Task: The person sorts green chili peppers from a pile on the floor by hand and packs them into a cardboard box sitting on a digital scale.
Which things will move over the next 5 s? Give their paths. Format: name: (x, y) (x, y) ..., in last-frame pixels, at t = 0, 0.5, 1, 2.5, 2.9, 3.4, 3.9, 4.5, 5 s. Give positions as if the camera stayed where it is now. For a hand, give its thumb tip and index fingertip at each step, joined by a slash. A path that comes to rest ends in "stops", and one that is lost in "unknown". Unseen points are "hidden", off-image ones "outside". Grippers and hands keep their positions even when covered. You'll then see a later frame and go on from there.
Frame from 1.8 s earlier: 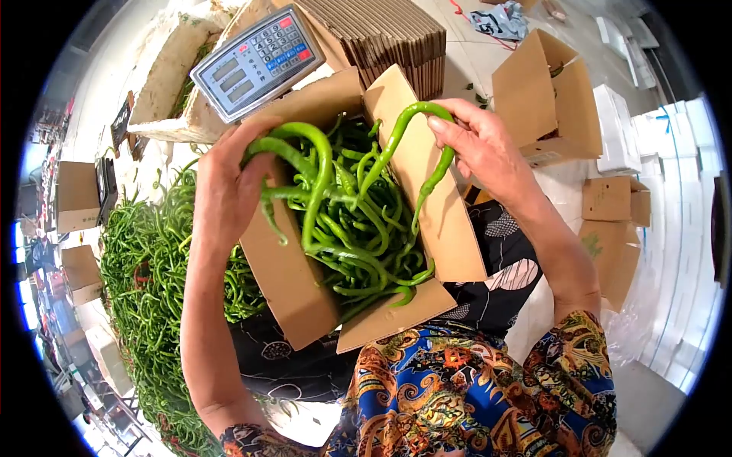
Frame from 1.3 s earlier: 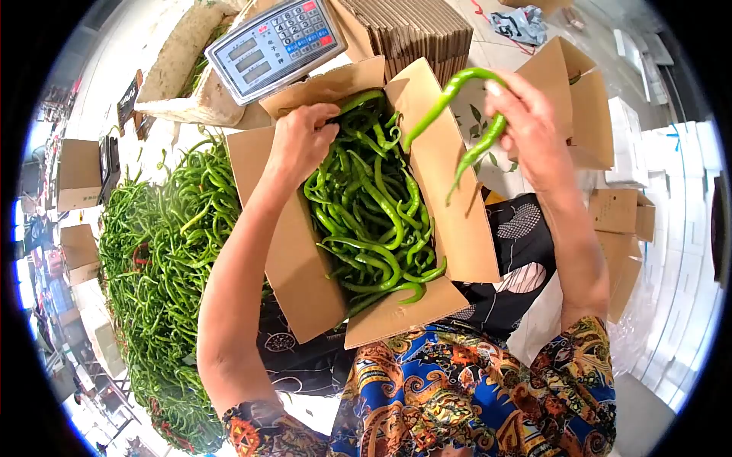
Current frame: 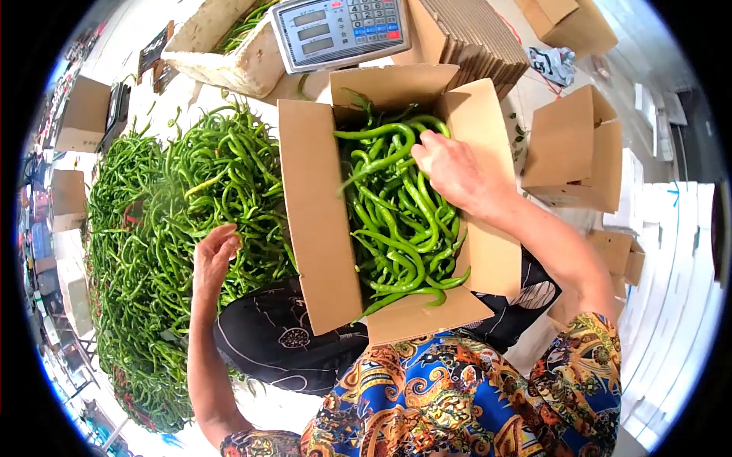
hooked green pepper: (403, 133) (383, 108) hidden hidden hidden hidden hidden hidden hidden
bunch of long green peppers: hidden hidden hidden (183, 249) (134, 276) (85, 265) (171, 206) (236, 195) (145, 224)
straight green pepper with pale tip: hidden hidden hidden hidden (175, 294) (156, 332) (284, 335) (417, 299) (376, 187)
left hand: (234, 238)/(236, 228) (256, 271)/(255, 261) (186, 263)/(175, 261) (194, 255)/(185, 249) (135, 287)/(130, 263) (68, 275)/(78, 218) (131, 218)/(173, 128) (199, 190)/(237, 145) (116, 224)/(135, 185)
right hand: (429, 161)/(426, 156) (392, 119)/(401, 128) (421, 132)/(420, 115) (391, 173)/(378, 152) (390, 191)/(377, 165) (392, 220)/(384, 203) (289, 348)/(299, 323) (459, 325)/(452, 317) (390, 233)/(399, 226)

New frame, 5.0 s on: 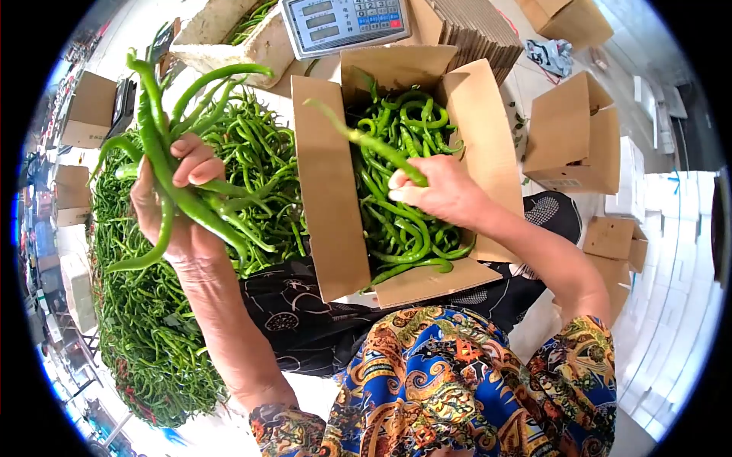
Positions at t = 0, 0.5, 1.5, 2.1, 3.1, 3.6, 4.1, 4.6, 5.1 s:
bunch of long green peppers: (169, 166) (149, 190) (177, 177) (396, 172) (368, 171) hidden hidden hidden hidden
straight green pepper with pale tip: (383, 151) (352, 167) hidden hidden hidden hidden hidden hidden hidden
long thick green pepper: hidden hidden hidden hidden (450, 231) (463, 191) (446, 197) (452, 161) (457, 155)
long arched green pepper: hidden hidden hidden hidden hidden (379, 150) (368, 130) (335, 104) (360, 125)
left hand: (142, 164)/(165, 129) (132, 188)/(152, 133) (154, 196)/(186, 128) (395, 165)/(393, 125) (370, 165)/(367, 146) (374, 220)/(380, 189) (379, 161)/(364, 149) (358, 137)/(361, 127) (376, 202)/(371, 194)
right hand: (397, 193)/(405, 189) (367, 194)/(375, 185) (317, 56)/(307, 73) (451, 127)/(414, 121) (490, 143)/(474, 135) (479, 76)/(465, 67) (447, 139)/(448, 120) (433, 235)/(435, 223) (463, 234)/(451, 223)

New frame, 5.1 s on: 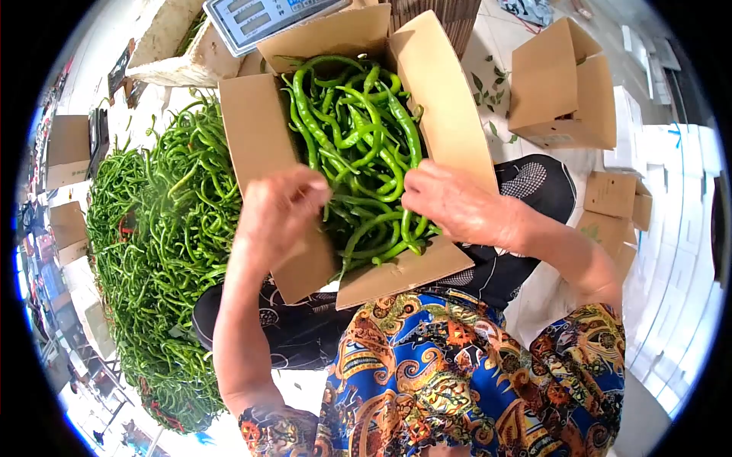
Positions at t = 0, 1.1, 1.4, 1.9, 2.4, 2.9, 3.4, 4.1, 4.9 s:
short curved green pepper: hidden hidden (338, 162) outside hidden hidden hidden hidden hidden
slender curved green pepper: hidden (359, 179) (359, 179) (359, 179) (385, 165) (391, 149) (395, 168) (419, 165) (384, 192)
bent green pepper with thin tail: hidden hidden hidden hidden hidden hidden (307, 119) (291, 115) (397, 267)
left hand: (324, 195)/(319, 185) (354, 222)/(363, 213) (318, 205)/(300, 199) (215, 103)/(212, 85) (353, 198)/(357, 176) (335, 201)/(346, 170) (310, 173)/(301, 171) (290, 188)/(285, 159) (326, 276)/(334, 260)
right hand: (434, 214)/(416, 204) (438, 215)/(420, 204) (447, 221)/(430, 212) (433, 154)/(435, 137) (418, 153)/(409, 128) (417, 143)/(386, 103) (423, 187)/(413, 184) (421, 161)/(396, 147) (411, 164)/(401, 150)

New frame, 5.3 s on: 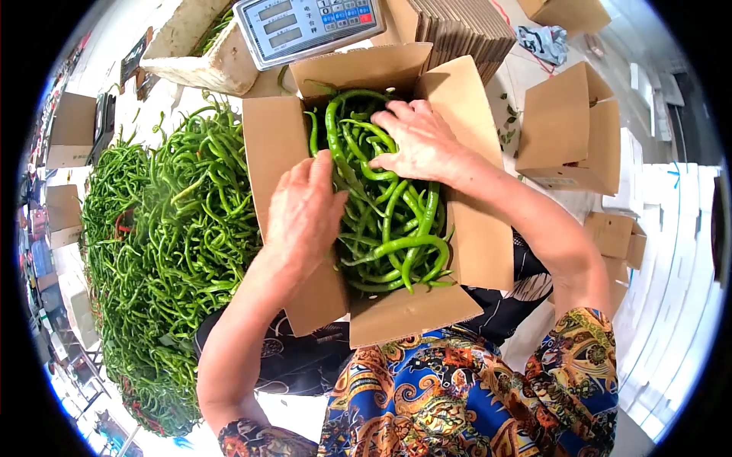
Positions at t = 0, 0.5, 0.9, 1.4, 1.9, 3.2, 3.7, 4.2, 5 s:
bent green pepper with thin tail: (414, 242) (430, 211) (423, 214) (350, 210) (350, 210) hidden hidden hidden hidden
curled green pepper: hidden hidden hidden hidden hidden (278, 151) (356, 197) hidden hidden
left hand: (339, 198)/(327, 157) (411, 253)/(414, 206) (423, 272)/(429, 228) (418, 312)/(430, 269) (317, 213)/(318, 203) (241, 183)/(265, 148) (344, 237)/(364, 202) (305, 200)/(301, 175) (291, 201)/(293, 187)
right hand: (381, 155)/(383, 114) (437, 148)/(428, 121) (343, 174)/(332, 159) (384, 186)/(372, 168) (416, 182)/(407, 178) (424, 201)/(415, 190) (439, 247)/(413, 230) (423, 230)/(396, 212) (470, 191)/(472, 189)

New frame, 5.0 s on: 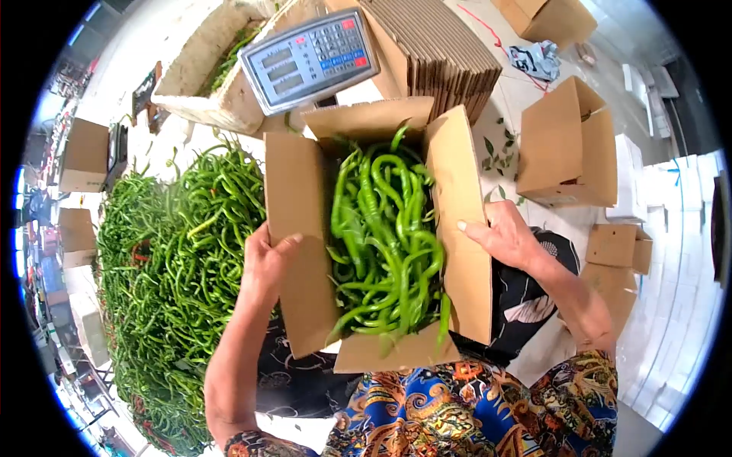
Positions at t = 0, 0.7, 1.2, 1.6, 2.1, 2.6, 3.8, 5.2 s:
open cardboard box of peppers: (383, 238) (367, 238) (363, 229) (359, 227) stops
left hand: (304, 240)/(305, 226) (293, 286)/(292, 275) (295, 277)/(297, 271) (297, 276)/(300, 272) (298, 275)/(300, 273) (300, 273)/(298, 269) (292, 290)/(297, 281) (299, 288)/(304, 279)
right hand: (467, 222)/(470, 219) (380, 83)/(378, 85) (358, 59)/(361, 56) (363, 51)/(362, 47) (367, 44)/(360, 39) (370, 50)/(361, 55) (453, 208)/(447, 193) (457, 210)/(448, 190)

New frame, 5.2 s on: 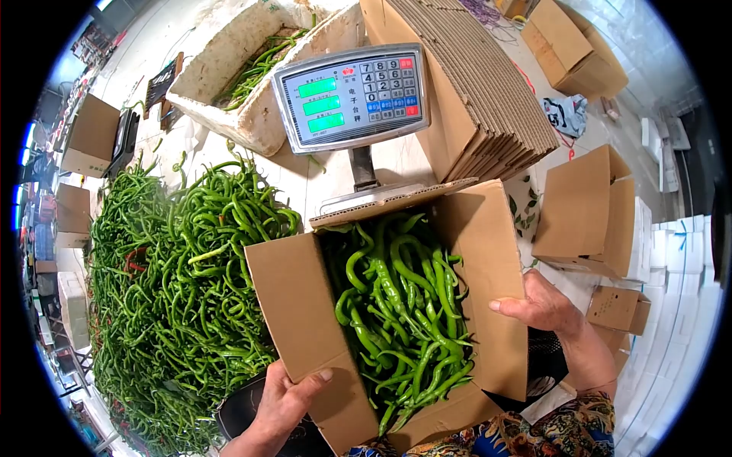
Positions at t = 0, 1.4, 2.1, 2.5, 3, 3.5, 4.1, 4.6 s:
open cardboard box of peppers: (395, 314) (386, 315) (381, 310) (383, 309) (384, 313) (380, 306) (375, 312) (389, 325)
left hand: (328, 373)/(330, 359) (334, 391)/(332, 374) (328, 387)/(322, 392) (331, 386)/(321, 394) (326, 383)/(311, 396) (329, 382)/(313, 394) (323, 385)/(307, 404) (325, 387)/(330, 374)
right hand: (498, 310)/(489, 284) (486, 295)/(479, 280) (480, 293)/(473, 282) (479, 275)/(473, 260) (424, 149)/(410, 105) (415, 130)/(388, 84) (435, 160)/(432, 131) (478, 287)/(477, 281)

